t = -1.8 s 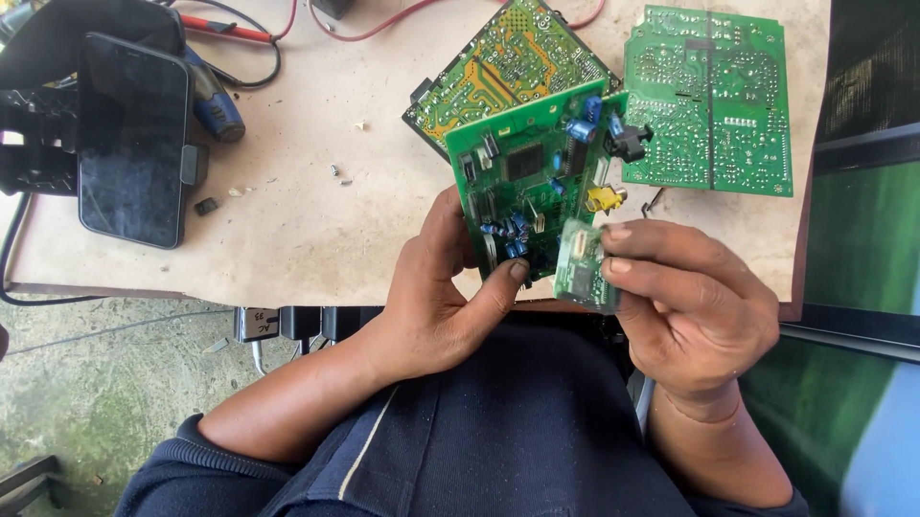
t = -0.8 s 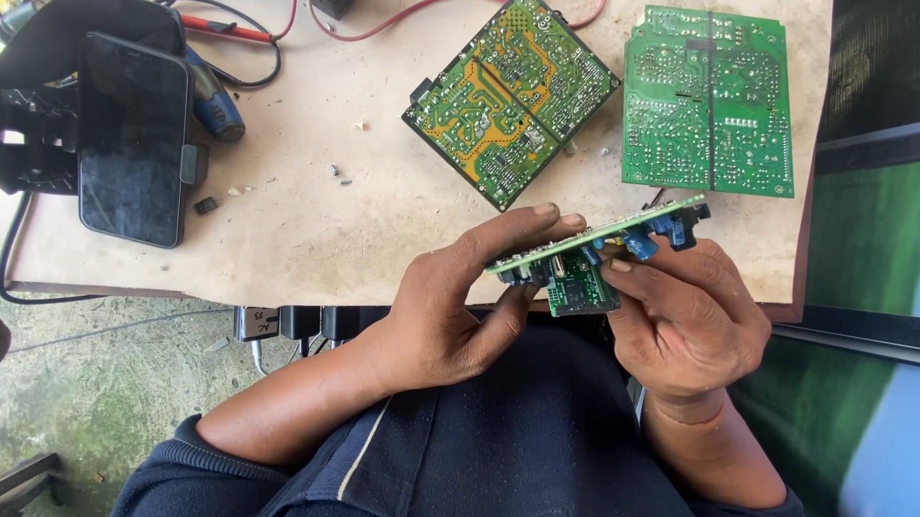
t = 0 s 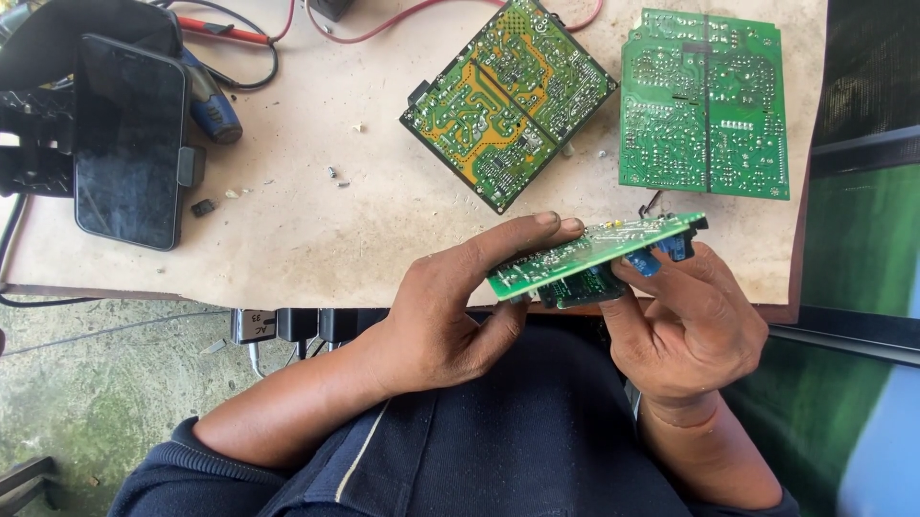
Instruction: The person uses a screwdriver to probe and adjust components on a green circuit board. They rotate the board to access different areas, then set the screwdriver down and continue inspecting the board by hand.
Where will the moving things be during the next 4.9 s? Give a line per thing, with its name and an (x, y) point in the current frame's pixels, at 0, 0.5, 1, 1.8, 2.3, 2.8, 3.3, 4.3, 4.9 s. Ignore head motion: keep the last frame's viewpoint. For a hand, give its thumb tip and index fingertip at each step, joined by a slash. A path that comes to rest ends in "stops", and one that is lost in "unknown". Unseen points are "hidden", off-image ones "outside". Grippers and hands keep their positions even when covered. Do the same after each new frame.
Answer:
green circuit board with blue capacitors and yellow jack: (595, 257) (570, 241) (525, 232) (528, 215) (535, 221) (538, 230) (536, 230) (539, 215) (545, 215)
small green chip module board: (582, 290) (575, 267) (548, 235) (549, 213) (550, 222) (556, 232) (557, 232) (559, 216) (560, 215)
left hand: (515, 293)/(546, 222) (538, 287)/(542, 232) (530, 260)/(524, 221) (519, 260)/(515, 195) (481, 214)/(551, 201) (517, 237)/(550, 214) (523, 248)/(553, 228) (519, 225)/(546, 196) (519, 223)/(553, 204)
right hand: (626, 253)/(639, 266) (587, 257)/(625, 259) (557, 282)/(604, 247) (568, 278)/(631, 188) (569, 260)/(601, 212) (560, 243)/(590, 207) (563, 259)/(593, 208) (572, 240)/(600, 199) (574, 234)/(605, 207)

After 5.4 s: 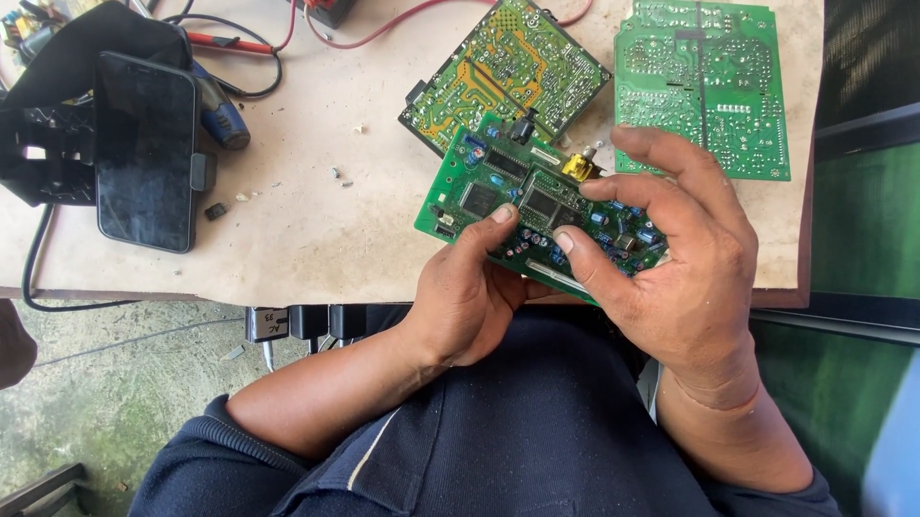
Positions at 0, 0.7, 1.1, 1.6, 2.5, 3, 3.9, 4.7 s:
green circuit board with blue capacitors and yellow jack: (540, 207) (539, 204) (576, 204) (581, 266) (598, 168) (578, 152) (596, 143) (637, 149)
small green chip module board: (551, 207) (535, 182) (577, 180) (570, 246) (614, 208) (618, 209) (640, 192) (664, 193)
left hand: (509, 210)/(547, 203) (483, 196)/(535, 179) (534, 332)/(553, 223) (575, 295)/(623, 220) (585, 282)/(575, 171) (525, 235)/(601, 173) (588, 235)/(618, 186) (638, 223)/(614, 90)
right hand: (569, 221)/(593, 189) (581, 298)/(655, 138) (618, 298)/(695, 148) (637, 351)/(667, 170) (602, 238)/(657, 173) (616, 230)/(650, 183) (659, 217)/(661, 189) (669, 226)/(679, 184)

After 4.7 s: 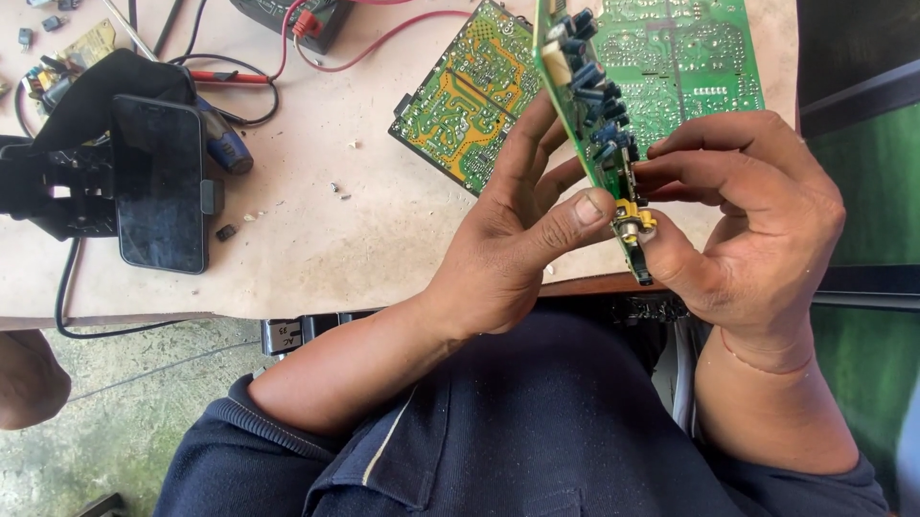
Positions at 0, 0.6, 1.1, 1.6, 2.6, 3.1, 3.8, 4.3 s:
green circuit board with blue capacitors and yellow jack: (597, 136) (602, 142) (601, 149) (601, 146) (602, 146) (595, 145) (574, 168) (579, 175)
small green chip module board: (628, 175) (625, 182) (616, 200) (616, 203) (613, 201) (607, 193) (574, 187) (576, 201)
left hand: (598, 204)/(573, 85) (599, 205)/(579, 91) (599, 227)/(566, 96) (608, 236)/(573, 89) (605, 229)/(567, 87) (591, 217)/(563, 82) (514, 122)/(597, 160) (527, 139)/(606, 141)
right hand: (633, 205)/(643, 166) (631, 225)/(656, 140) (620, 243)/(632, 171) (620, 245)/(635, 168) (623, 233)/(631, 167) (618, 237)/(625, 161) (588, 241)/(608, 160) (585, 234)/(603, 167)

